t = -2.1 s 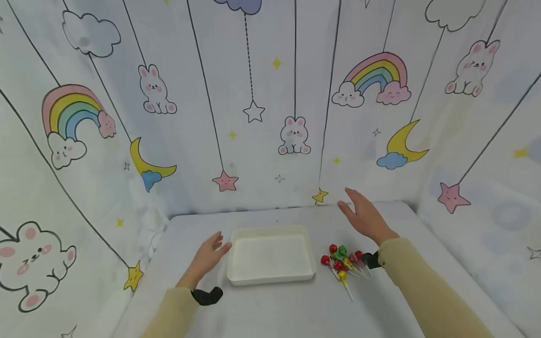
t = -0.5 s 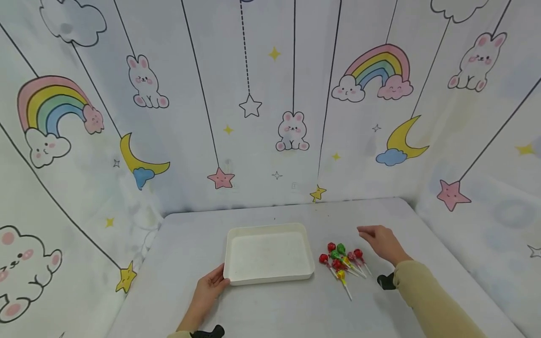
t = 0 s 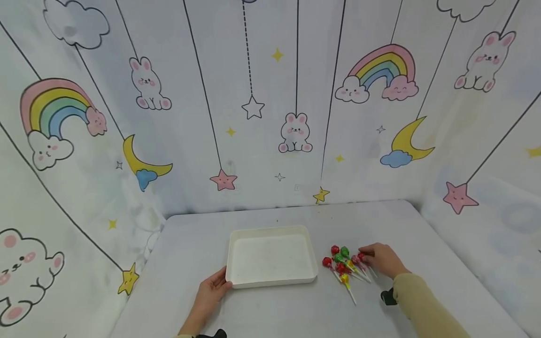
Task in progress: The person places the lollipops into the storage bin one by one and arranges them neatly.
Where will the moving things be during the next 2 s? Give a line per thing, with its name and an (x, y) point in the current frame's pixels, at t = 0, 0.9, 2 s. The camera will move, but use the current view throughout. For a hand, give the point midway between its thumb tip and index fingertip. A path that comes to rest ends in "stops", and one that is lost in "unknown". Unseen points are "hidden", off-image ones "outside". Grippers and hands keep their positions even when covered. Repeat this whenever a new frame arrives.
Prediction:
red lollipop: (361, 255) (307, 210) (235, 238)
right hand: (364, 257) (309, 212) (237, 244)

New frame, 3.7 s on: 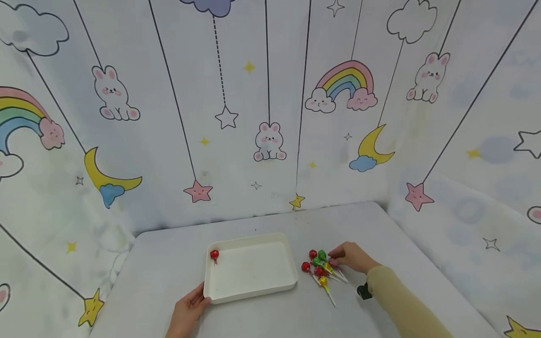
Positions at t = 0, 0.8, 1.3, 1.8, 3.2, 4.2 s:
pink lollipop: (333, 261) (319, 224) (245, 238) (224, 253) stops
right hand: (333, 262) (321, 227) (246, 238) (223, 254) (290, 223) (325, 249)

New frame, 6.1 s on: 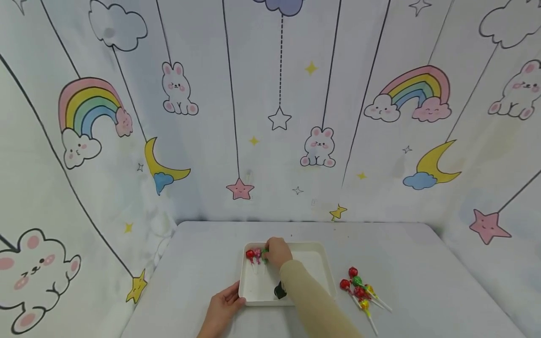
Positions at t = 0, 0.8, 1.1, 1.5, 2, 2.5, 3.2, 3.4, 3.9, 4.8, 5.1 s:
red lollipop: (353, 272) (353, 272) (353, 272) (353, 272) (353, 272) (354, 265) (336, 237) (308, 243) (275, 254) stops
right hand: (265, 257) (285, 242) (323, 236) (353, 256) (353, 273) (354, 265) (335, 239) (309, 244) (275, 255) stops

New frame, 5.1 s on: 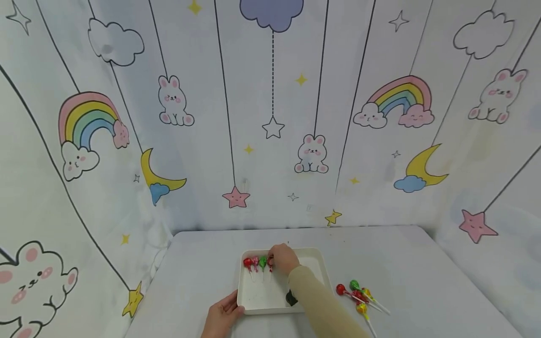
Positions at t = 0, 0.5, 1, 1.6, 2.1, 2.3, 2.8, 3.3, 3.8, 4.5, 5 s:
yellow lollipop: (366, 292) (366, 292) (366, 292) (365, 291) (366, 290) (371, 279) (339, 242) (284, 254) (280, 262) stops
right hand: (271, 261) (288, 249) (347, 256) (365, 294) (368, 293) (370, 281) (340, 243) (284, 255) (280, 263) (280, 261) (287, 255)

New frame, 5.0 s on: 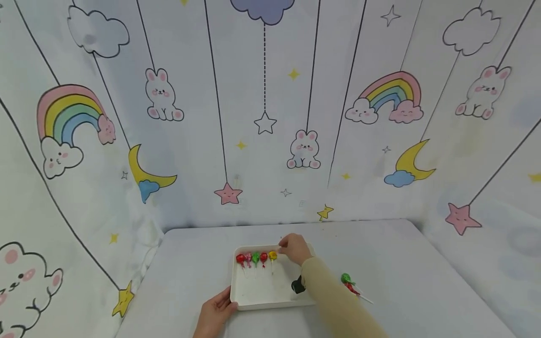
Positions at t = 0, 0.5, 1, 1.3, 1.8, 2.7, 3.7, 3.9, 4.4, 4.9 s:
green lollipop: (346, 278) (346, 278) (346, 278) (346, 278) (349, 270) (297, 245) (282, 255) stops
right hand: (280, 251) (344, 239) (348, 271) (347, 279) (349, 271) (298, 246) (282, 255) (282, 255) (293, 250) (343, 241)

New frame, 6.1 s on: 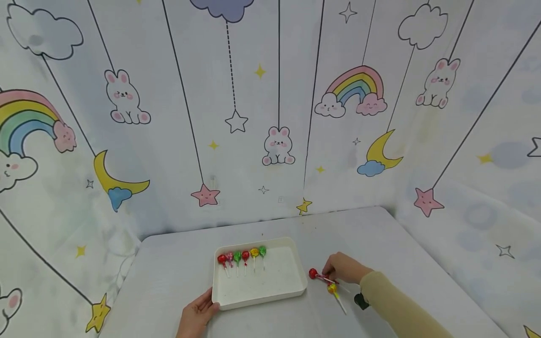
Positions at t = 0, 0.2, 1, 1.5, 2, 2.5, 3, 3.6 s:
red lollipop: (327, 275) (329, 269) (298, 234) (273, 249) stops
right hand: (329, 280) (330, 272) (299, 236) (273, 249) (271, 251) (270, 251) (271, 250) (303, 232)

